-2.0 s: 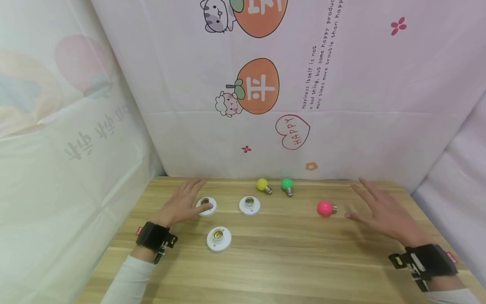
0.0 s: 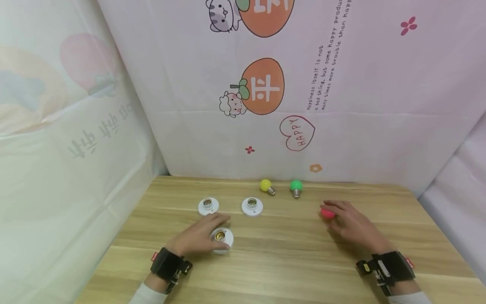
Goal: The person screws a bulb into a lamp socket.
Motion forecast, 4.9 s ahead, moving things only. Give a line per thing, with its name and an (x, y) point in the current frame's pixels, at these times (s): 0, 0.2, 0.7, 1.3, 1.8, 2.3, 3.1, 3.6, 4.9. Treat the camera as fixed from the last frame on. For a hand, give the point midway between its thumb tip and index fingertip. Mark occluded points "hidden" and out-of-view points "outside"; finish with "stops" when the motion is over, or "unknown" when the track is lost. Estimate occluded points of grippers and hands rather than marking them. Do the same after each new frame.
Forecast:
pink light bulb: (328, 212) (328, 213) (330, 215) (330, 215) (329, 215) (328, 215) (326, 215) (324, 214) (315, 213)
white lamp socket: (222, 239) (222, 239) (222, 239) (222, 239) (221, 239) (221, 236) (221, 235) (221, 234) (228, 229)
left hand: (233, 231) (234, 235) (232, 241) (232, 243) (231, 243) (231, 239) (230, 236) (230, 237) (239, 233)
right hand: (330, 216) (332, 217) (332, 216) (332, 215) (331, 215) (329, 214) (328, 213) (327, 214) (317, 214)

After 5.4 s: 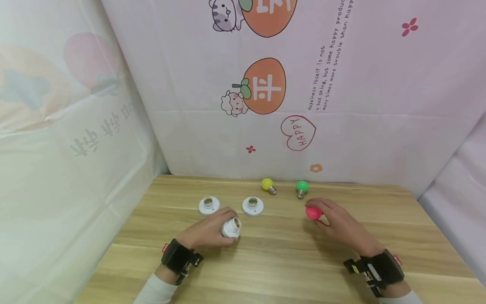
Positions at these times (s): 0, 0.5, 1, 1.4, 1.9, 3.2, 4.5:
pink light bulb: (314, 213) (312, 212) (310, 213) (309, 213) (308, 214) (300, 219) (290, 225)
white lamp socket: (232, 227) (236, 227) (240, 226) (244, 225) (248, 224) (256, 226) (261, 228)
left hand: (242, 231) (247, 231) (251, 229) (255, 230) (259, 229) (266, 231) (272, 234)
right hand: (315, 214) (312, 213) (311, 215) (310, 215) (309, 217) (302, 221) (293, 227)

